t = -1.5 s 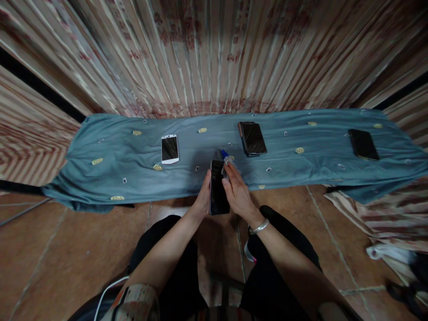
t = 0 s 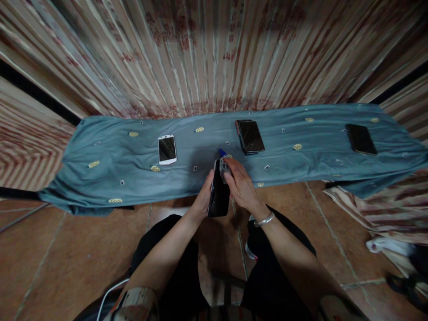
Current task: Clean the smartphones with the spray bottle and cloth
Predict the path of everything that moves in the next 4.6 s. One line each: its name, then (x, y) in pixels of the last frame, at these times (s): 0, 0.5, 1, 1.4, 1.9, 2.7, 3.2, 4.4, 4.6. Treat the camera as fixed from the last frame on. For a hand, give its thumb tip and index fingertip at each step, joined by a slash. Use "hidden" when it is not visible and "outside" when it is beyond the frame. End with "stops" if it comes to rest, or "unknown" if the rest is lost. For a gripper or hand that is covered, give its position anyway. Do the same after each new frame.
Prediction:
black smartphone: (219, 190) (217, 186) (217, 186) (216, 184) (210, 180) (197, 171) (195, 171) (205, 174) (206, 174)
small grey cleaning cloth: (223, 168) (226, 167) (226, 166) (224, 170) (218, 178) (209, 192) (211, 194) (204, 200) (205, 199)
left hand: (215, 171)/(228, 170) (209, 169)/(230, 174) (208, 167)/(225, 169) (207, 167)/(222, 166) (199, 164)/(219, 162) (181, 159)/(204, 157) (178, 158)/(200, 156) (190, 162)/(212, 162) (191, 164)/(212, 164)
right hand: (226, 174)/(222, 159) (230, 170)/(226, 157) (231, 172)/(226, 158) (230, 174)/(224, 162) (224, 180)/(216, 168) (215, 195)/(208, 183) (216, 196)/(210, 191) (207, 199)/(206, 198) (208, 197)/(206, 197)

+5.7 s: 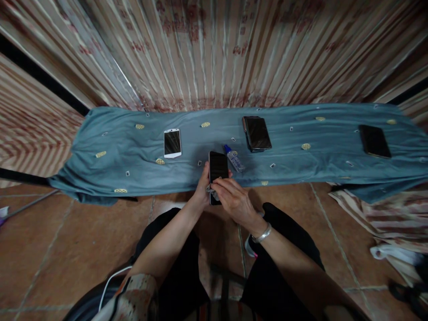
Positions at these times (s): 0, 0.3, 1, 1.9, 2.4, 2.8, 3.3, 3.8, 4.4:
black smartphone: (219, 177) (222, 180) (223, 187) (221, 183) (220, 180) (219, 179) (216, 176) (213, 173) (209, 171)
small grey cleaning cloth: (211, 187) (215, 182) (218, 168) (224, 165) (228, 163) (227, 163) (224, 167) (222, 174) (219, 181)
left hand: (207, 164)/(226, 166) (212, 165)/(226, 166) (216, 168)/(226, 164) (213, 166)/(227, 160) (211, 162)/(228, 162) (208, 162)/(225, 158) (205, 159)/(220, 158) (202, 157)/(221, 157) (195, 155)/(217, 155)
right hand: (218, 191)/(207, 187) (221, 185)/(210, 179) (223, 171)/(214, 162) (231, 167)/(222, 156) (233, 164)/(227, 154) (231, 166)/(224, 157) (228, 171)/(221, 162) (227, 175)/(219, 167) (224, 182)/(215, 173)

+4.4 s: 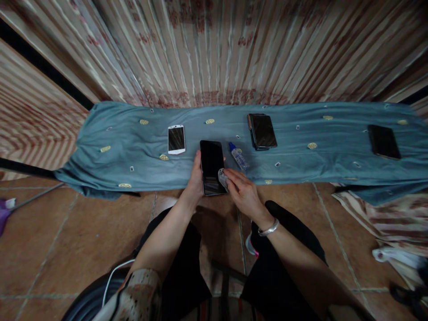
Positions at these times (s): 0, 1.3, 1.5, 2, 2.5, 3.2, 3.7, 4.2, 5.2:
black smartphone: (213, 168) (210, 166) (212, 167) (213, 167) (217, 167) (223, 179) (223, 181) (222, 178) (218, 171)
small grey cleaning cloth: (223, 178) (217, 186) (212, 188) (207, 189) (212, 187) (218, 161) (226, 158) (231, 163) (226, 160)
left hand: (199, 151)/(222, 152) (195, 151)/(215, 154) (197, 151)/(217, 154) (198, 153)/(221, 154) (202, 156)/(222, 154) (214, 160)/(223, 155) (223, 161)/(230, 159) unknown
right hand: (228, 180)/(219, 170) (223, 192)/(214, 182) (219, 193)/(210, 183) (215, 197)/(207, 184) (219, 190)/(208, 179) (224, 164)/(215, 153) (232, 157)/(224, 146) (236, 156)/(228, 149) (228, 159)/(226, 154)

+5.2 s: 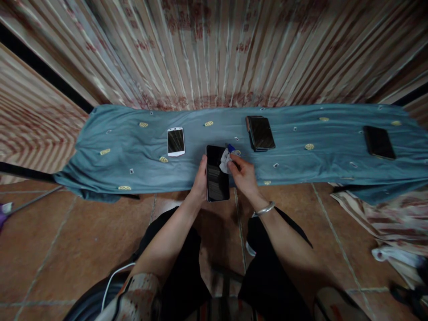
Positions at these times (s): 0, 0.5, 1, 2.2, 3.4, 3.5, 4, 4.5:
black smartphone: (217, 173) (210, 168) (204, 165) (207, 167) (222, 177) (223, 178) (226, 183) (222, 183)
small grey cleaning cloth: (225, 161) (219, 174) (219, 182) (217, 184) (217, 174) (218, 169) (224, 158) (219, 158)
left hand: (207, 156)/(225, 153) (197, 152)/(219, 152) (190, 150)/(212, 149) (193, 152)/(214, 150) (213, 161)/(225, 158) (215, 162)/(225, 157) (222, 165)/(232, 163) (217, 164)/(228, 162)
right hand: (228, 161)/(225, 156) (222, 173)/(218, 168) (221, 183)/(216, 176) (224, 191)/(214, 183) (222, 178)/(214, 164) (224, 174)/(214, 162) (228, 166)/(221, 151) (226, 168)/(217, 153)

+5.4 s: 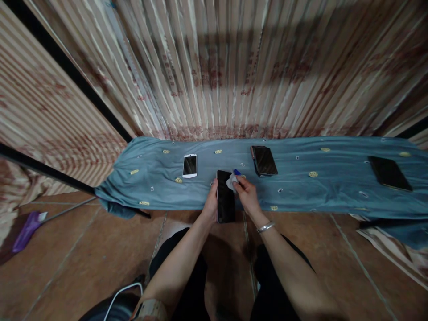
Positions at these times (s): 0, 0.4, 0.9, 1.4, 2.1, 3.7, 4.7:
black smartphone: (225, 196) (220, 192) (216, 190) (215, 186) (204, 189) (227, 212) (235, 222)
small grey cleaning cloth: (231, 182) (230, 190) (230, 193) (230, 188) (230, 200) (233, 186) (238, 191)
left hand: (217, 179)/(234, 182) (209, 176)/(229, 176) (203, 174)/(226, 175) (206, 172)/(223, 172) (189, 177)/(209, 174) (223, 192)/(232, 195) (238, 198)/(244, 204)
right hand: (232, 182)/(230, 176) (228, 190)/(225, 187) (230, 196)/(225, 193) (229, 189)/(224, 186) (231, 200)/(229, 193) (237, 197)/(230, 183) (245, 196)/(234, 188)

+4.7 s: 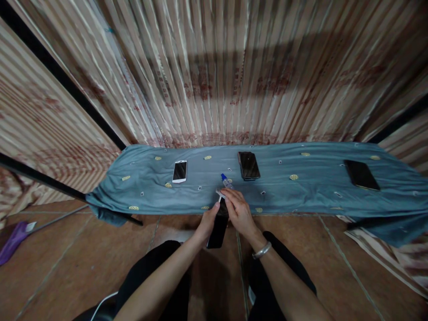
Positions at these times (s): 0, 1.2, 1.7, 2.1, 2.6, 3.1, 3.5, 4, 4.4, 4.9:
black smartphone: (218, 223) hidden (217, 217) (214, 213) (210, 208) (205, 202) (200, 199) stops
small grey cleaning cloth: (221, 193) (217, 196) (228, 193) (226, 197) (222, 202) (218, 210) (215, 217) (212, 217) (209, 217) (205, 220)
right hand: (227, 198)/(217, 191) (226, 204)/(215, 195) (230, 197)/(224, 189) (227, 198)/(222, 190) (223, 204)/(218, 195) (221, 213)/(214, 202) (218, 223)/(210, 208) (219, 218)/(208, 211) (216, 219)/(205, 212) (211, 224)/(199, 216)

